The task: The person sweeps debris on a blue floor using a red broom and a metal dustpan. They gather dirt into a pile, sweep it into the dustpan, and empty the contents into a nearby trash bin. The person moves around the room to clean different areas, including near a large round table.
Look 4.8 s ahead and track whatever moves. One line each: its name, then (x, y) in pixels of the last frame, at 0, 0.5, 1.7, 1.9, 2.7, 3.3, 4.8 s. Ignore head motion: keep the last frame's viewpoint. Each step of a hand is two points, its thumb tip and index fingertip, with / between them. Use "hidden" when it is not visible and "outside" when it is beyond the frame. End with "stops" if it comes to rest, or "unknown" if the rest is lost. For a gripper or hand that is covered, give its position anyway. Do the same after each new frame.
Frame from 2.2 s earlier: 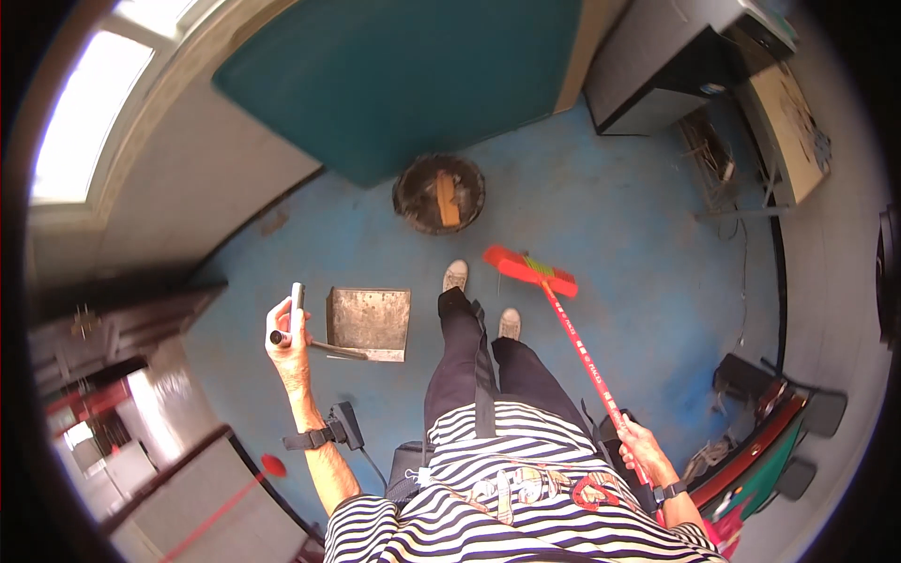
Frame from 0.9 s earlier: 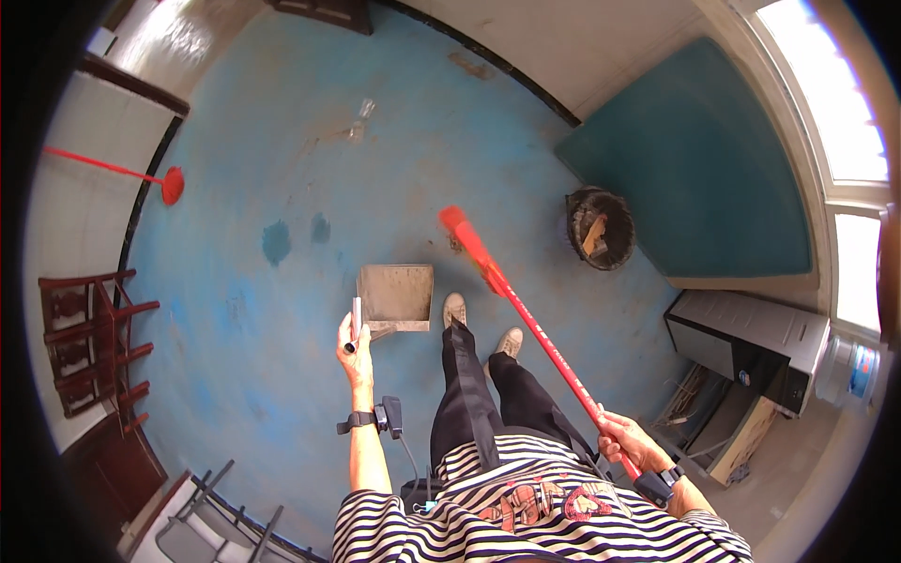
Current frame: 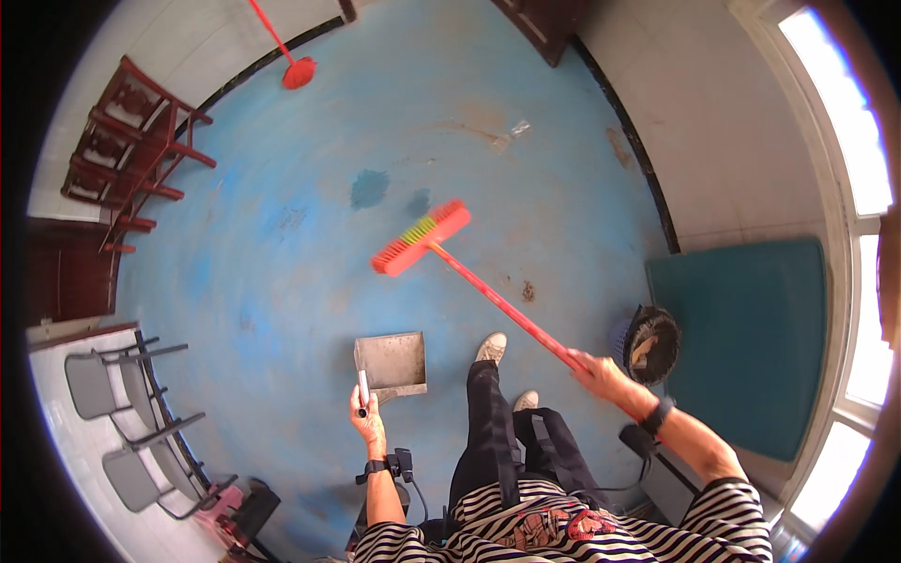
red broom: (481, 287) (407, 292) (370, 230) (298, 223) (397, 157) (321, 274) (284, 338)
long-handled metal dustpan: (390, 367) (402, 378) (404, 379) (393, 375) (320, 323) (352, 358) (350, 349)
left hand: (372, 395)/(357, 386) (376, 419)/(364, 416) (378, 427)/(373, 430) (374, 419)/(371, 422) (326, 392)/(324, 393) (351, 423)/(343, 424) (379, 397)/(371, 402)
right hand: (576, 374)/(574, 351) (482, 310)/(479, 297) (467, 228)/(462, 218) (344, 216)/(342, 209) (482, 128)/(481, 123) (374, 247)/(365, 243) (317, 311)/(310, 313)

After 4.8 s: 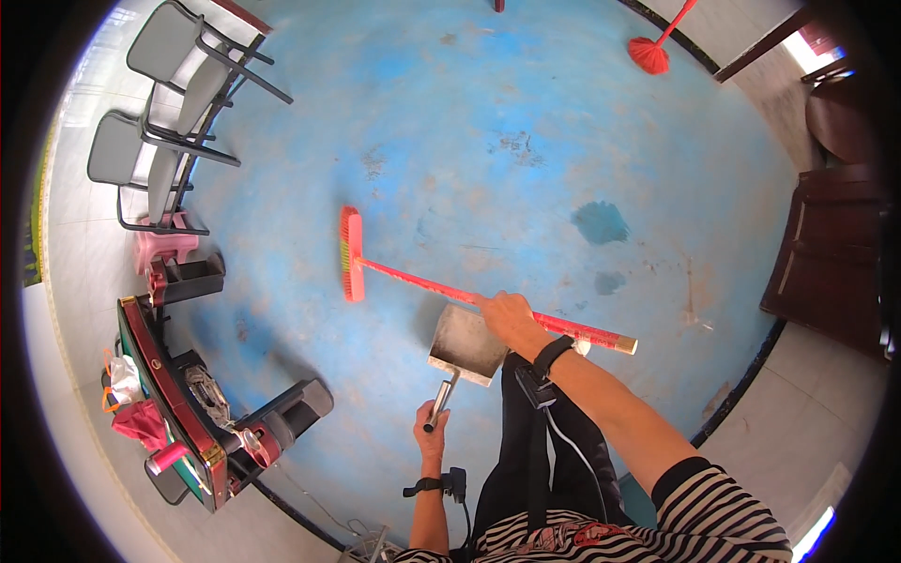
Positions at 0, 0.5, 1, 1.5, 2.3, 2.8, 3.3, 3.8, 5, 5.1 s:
red broom: (431, 286) (592, 309) (592, 228) (666, 304) (740, 338) (659, 353) (704, 390) (739, 409) (775, 348) (773, 348)
long-handled metal dustpan: (465, 348) (463, 347) (474, 348) (517, 320) (640, 288) (635, 292) (634, 298) (643, 306) (642, 297) (644, 296)
left hand: (448, 414)/(435, 406) (447, 412)/(435, 403) (439, 400)/(429, 391) (467, 358)/(461, 351) (617, 292)/(612, 278) (612, 297)/(608, 280) (601, 296)/(591, 289) (619, 315)/(616, 297) (595, 308)/(595, 294) (595, 309)/(597, 295)
right hand: (493, 314)/(482, 301) (678, 401)/(679, 384) (653, 320)/(655, 307) (692, 406)/(695, 395) (699, 415)/(701, 409) (619, 471)/(623, 457) (658, 522)/(647, 507) (707, 449)/(699, 450) (756, 381)/(753, 377) (758, 371)/(757, 367)

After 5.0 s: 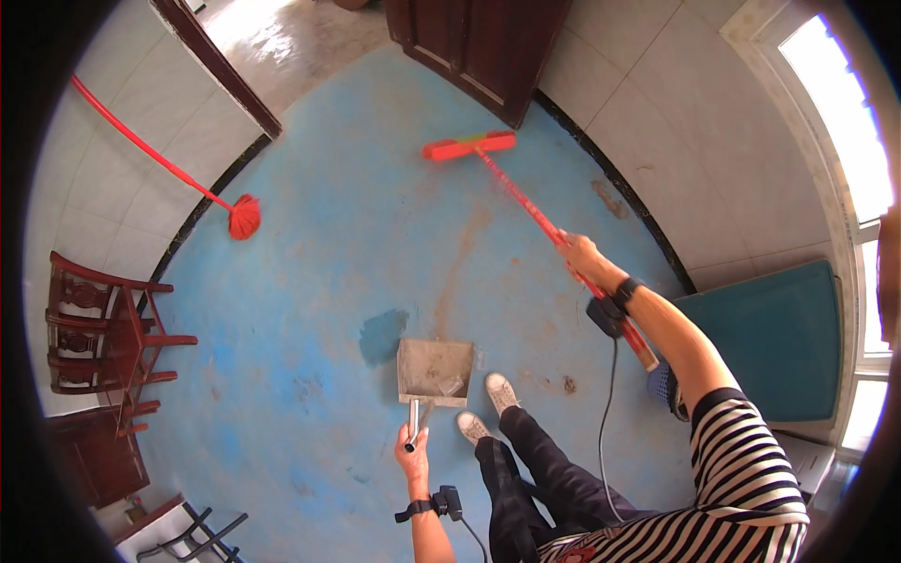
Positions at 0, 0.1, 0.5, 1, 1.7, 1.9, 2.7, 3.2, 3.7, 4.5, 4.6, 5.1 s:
red broom: (531, 207) (535, 198) (530, 281) (505, 417) (587, 216) (588, 239) (652, 292) (592, 376) (542, 229) (536, 270) (506, 239) (474, 274)
left hand: (426, 431)/(416, 426) (427, 432)/(416, 427) (428, 429)/(420, 431) (427, 428)/(417, 428) (421, 444)/(411, 449) (422, 446)/(413, 447) (413, 440)/(404, 432) (420, 442)/(410, 435) (425, 446)/(415, 443) stops
right hand: (558, 247)/(557, 240) (552, 231)/(552, 222) (574, 345)/(575, 328) (605, 475)/(595, 458) (599, 255)/(599, 251) (605, 289)/(602, 290) (657, 343)/(655, 347) (639, 458)/(633, 443) (572, 292)/(571, 276) (617, 343)/(612, 340) (572, 299)/(568, 293) (538, 345)/(536, 326)

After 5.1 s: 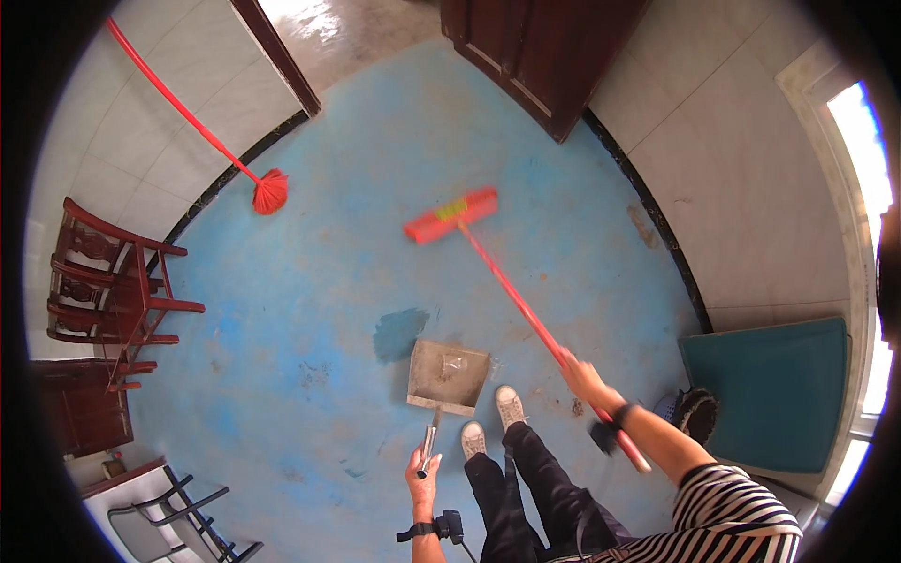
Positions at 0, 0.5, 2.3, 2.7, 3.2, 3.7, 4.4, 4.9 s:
red broom: (508, 287) (547, 320) (552, 469) (539, 517) (642, 535) outside outside outside
long-handled metal dustpan: (446, 379) (446, 381) (459, 423) (496, 411) (567, 450) (644, 496) (752, 500) (739, 480)
left hand: (439, 459)/(426, 448) (438, 455)/(426, 444) (444, 456)/(434, 440) (454, 460)/(446, 441) (496, 487)/(485, 462) (600, 502)/(598, 482) (800, 462)/(797, 455) (782, 459)/(782, 451)
right hand: (562, 368)/(562, 349) (641, 408)/(644, 425) (584, 543)/(583, 524) outside outside outside outside outside

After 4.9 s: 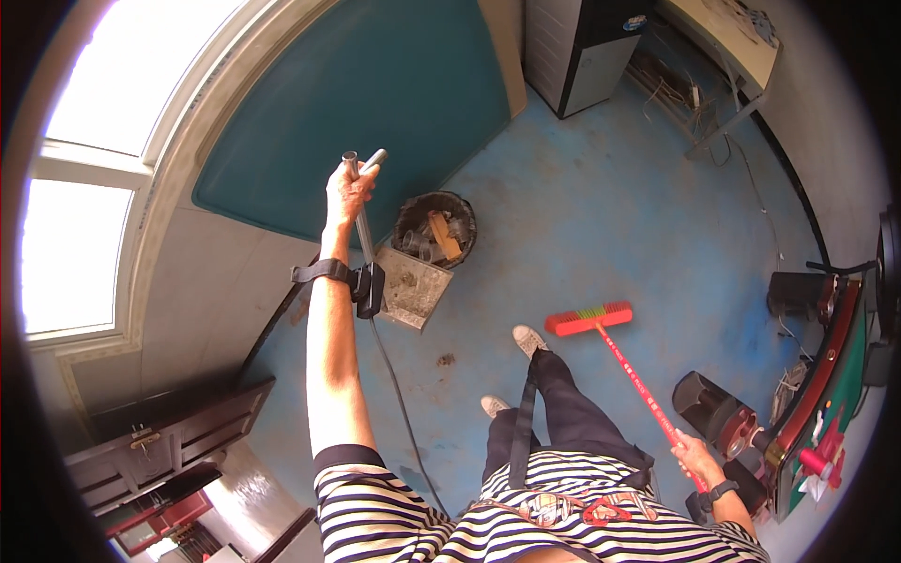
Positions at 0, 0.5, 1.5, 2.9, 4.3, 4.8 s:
red broom: (629, 373) (628, 373) (629, 370) (342, 335) (405, 400) (405, 491)
long-handled metal dustpan: (410, 289) (412, 289) (403, 300) (492, 456) (496, 462) (496, 464)
left hand: (376, 165)/(370, 168) (376, 148)/(363, 155) (297, 192)/(292, 197) (503, 513)/(499, 518) (530, 502)/(528, 505) (538, 493)/(539, 497)
right hand: (673, 453)/(678, 432) (673, 457)/(677, 435) (692, 439)/(692, 418) (370, 348)/(367, 333) (459, 393)/(453, 375) (421, 463)/(413, 460)

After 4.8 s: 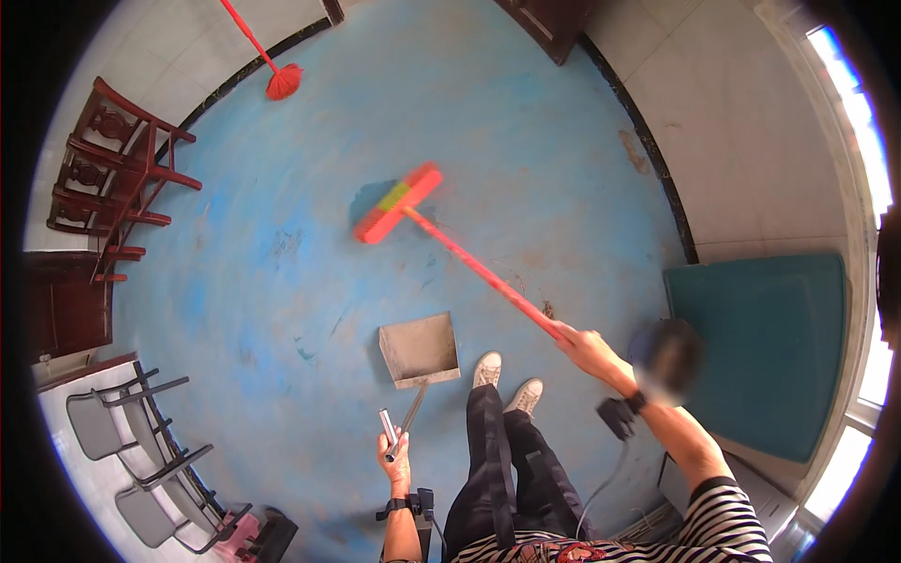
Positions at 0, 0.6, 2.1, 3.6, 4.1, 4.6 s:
red broom: (472, 263) (493, 301) (589, 369) (577, 360) (553, 358) (553, 358)
left hand: (407, 436)/(396, 433) (411, 438)/(399, 434) (495, 456)/(487, 460) (514, 483)/(512, 487) (511, 451)/(511, 445) (503, 449)/(501, 443)
right hand: (558, 344)/(554, 324) (595, 384)/(593, 365) (655, 471)/(657, 458) (619, 434)/(607, 449) (532, 471)/(530, 464) (517, 439)/(512, 434)

